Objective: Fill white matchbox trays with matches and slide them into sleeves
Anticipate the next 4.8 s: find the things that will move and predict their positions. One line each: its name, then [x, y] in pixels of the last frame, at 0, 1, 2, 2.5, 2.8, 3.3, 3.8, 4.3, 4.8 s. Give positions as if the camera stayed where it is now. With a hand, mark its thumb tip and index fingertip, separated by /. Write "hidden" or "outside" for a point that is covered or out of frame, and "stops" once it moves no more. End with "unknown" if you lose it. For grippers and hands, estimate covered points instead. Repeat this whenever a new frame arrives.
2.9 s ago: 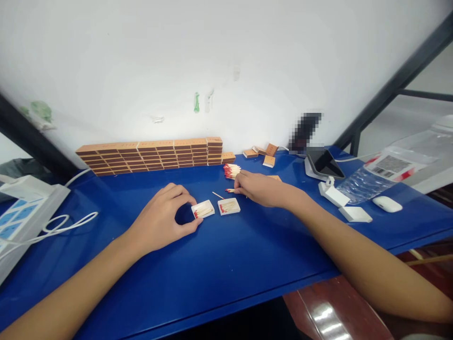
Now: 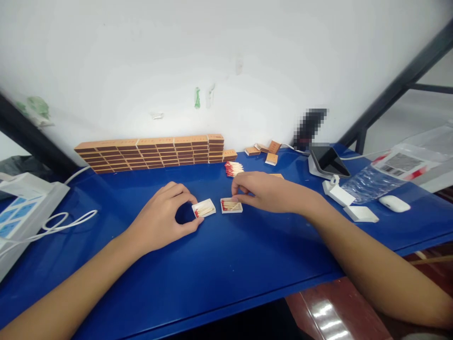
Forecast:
small bunch of red-tipped matches: hidden [234, 177] [211, 190] [204, 208] stops
right hand: [236, 199]/[237, 201] [235, 178]/[238, 179] [213, 191]/[214, 193] [211, 207]/[210, 207] [210, 207]/[209, 206] [212, 207]/[212, 205] [211, 210]/[211, 212] [211, 206]/[211, 207] [235, 182]/[229, 181]

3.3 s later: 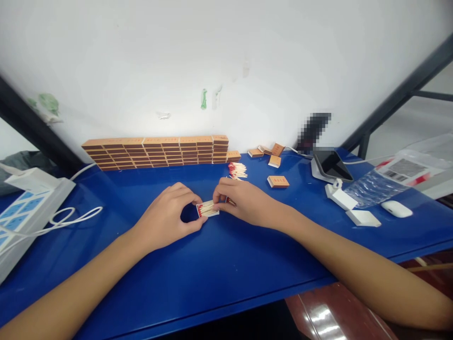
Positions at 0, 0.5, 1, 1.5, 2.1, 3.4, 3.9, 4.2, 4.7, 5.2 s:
red-tipped match: hidden hidden hidden [234, 186] [235, 190] [236, 199] [229, 203] [227, 205] [224, 199] [232, 211]
right hand: [216, 206]/[216, 205] [215, 209]/[215, 212] [215, 206]/[215, 207] [239, 182]/[233, 182] [241, 191]/[241, 194] [243, 198]/[246, 202] [242, 207]/[246, 209] [240, 201]/[243, 203] [227, 199]/[232, 203] [234, 186]/[225, 186]

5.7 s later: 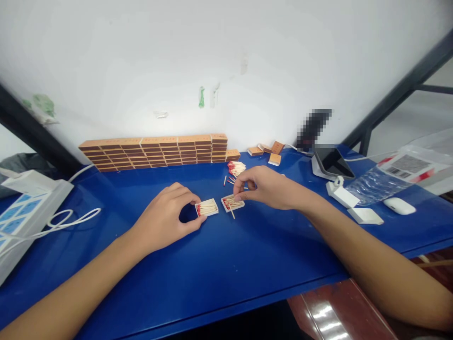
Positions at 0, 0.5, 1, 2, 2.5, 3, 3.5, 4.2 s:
right hand: [236, 197]/[237, 200] [235, 196]/[237, 202] [236, 206]/[237, 208] [238, 204]/[241, 207] [236, 184]/[236, 181] [238, 186]/[244, 190] [235, 183]/[238, 187] [237, 186]/[236, 185]

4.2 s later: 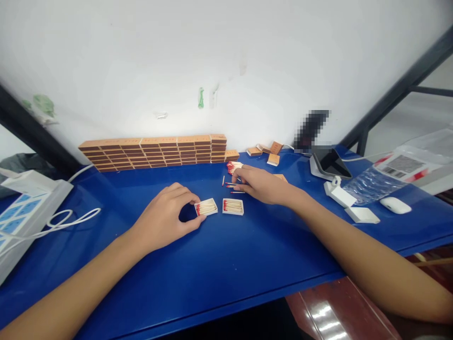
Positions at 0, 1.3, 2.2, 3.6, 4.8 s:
small bunch of red-tipped matches: hidden hidden hidden [235, 176] [232, 197]
right hand: [237, 186]/[235, 185] [243, 189]/[244, 193] [234, 191]/[234, 195] [239, 177]/[241, 177] [243, 192]/[242, 196]

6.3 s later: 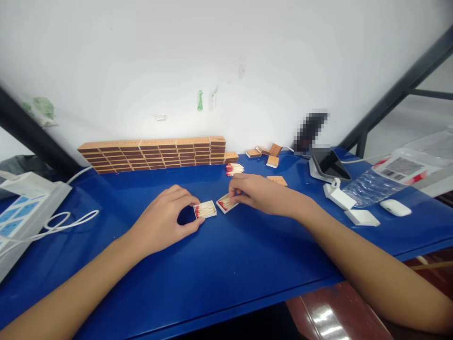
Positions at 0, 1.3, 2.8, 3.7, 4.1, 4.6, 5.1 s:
small bunch of red-tipped matches: hidden [233, 180] [228, 197] stops
left hand: [203, 217]/[202, 208] [203, 218]/[202, 209] [231, 205]/[225, 198] [228, 207]/[226, 199] stops
right hand: [235, 198]/[234, 200] [239, 178]/[241, 182] [236, 196]/[238, 198] [231, 200]/[239, 199] [227, 203]/[233, 203] [227, 198]/[232, 199] [225, 199]/[234, 199]

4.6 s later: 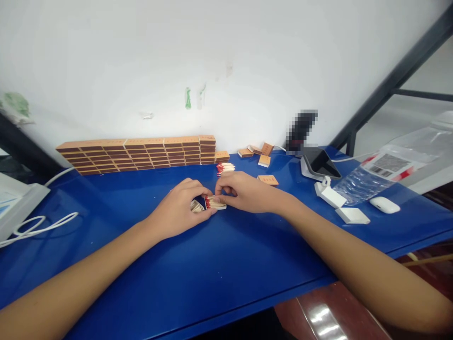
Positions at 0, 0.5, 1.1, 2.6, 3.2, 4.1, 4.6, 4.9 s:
white matchbox tray: [197, 207] [197, 207] [197, 207] [191, 214] [191, 215] [192, 206] stops
small bunch of red-tipped matches: hidden hidden hidden [224, 177] [223, 180] [210, 186] [195, 205] [195, 206]
left hand: [216, 209]/[215, 200] [217, 209]/[215, 201] [217, 213]/[213, 200] [194, 231]/[181, 211] [189, 223]/[187, 214] [187, 215]/[185, 206] stops
right hand: [215, 199]/[220, 200] [214, 201]/[223, 200] [214, 200]/[222, 199] [230, 180]/[229, 176] [228, 178]/[229, 178] [211, 186]/[217, 189] [195, 202]/[198, 204] [204, 203]/[204, 200]

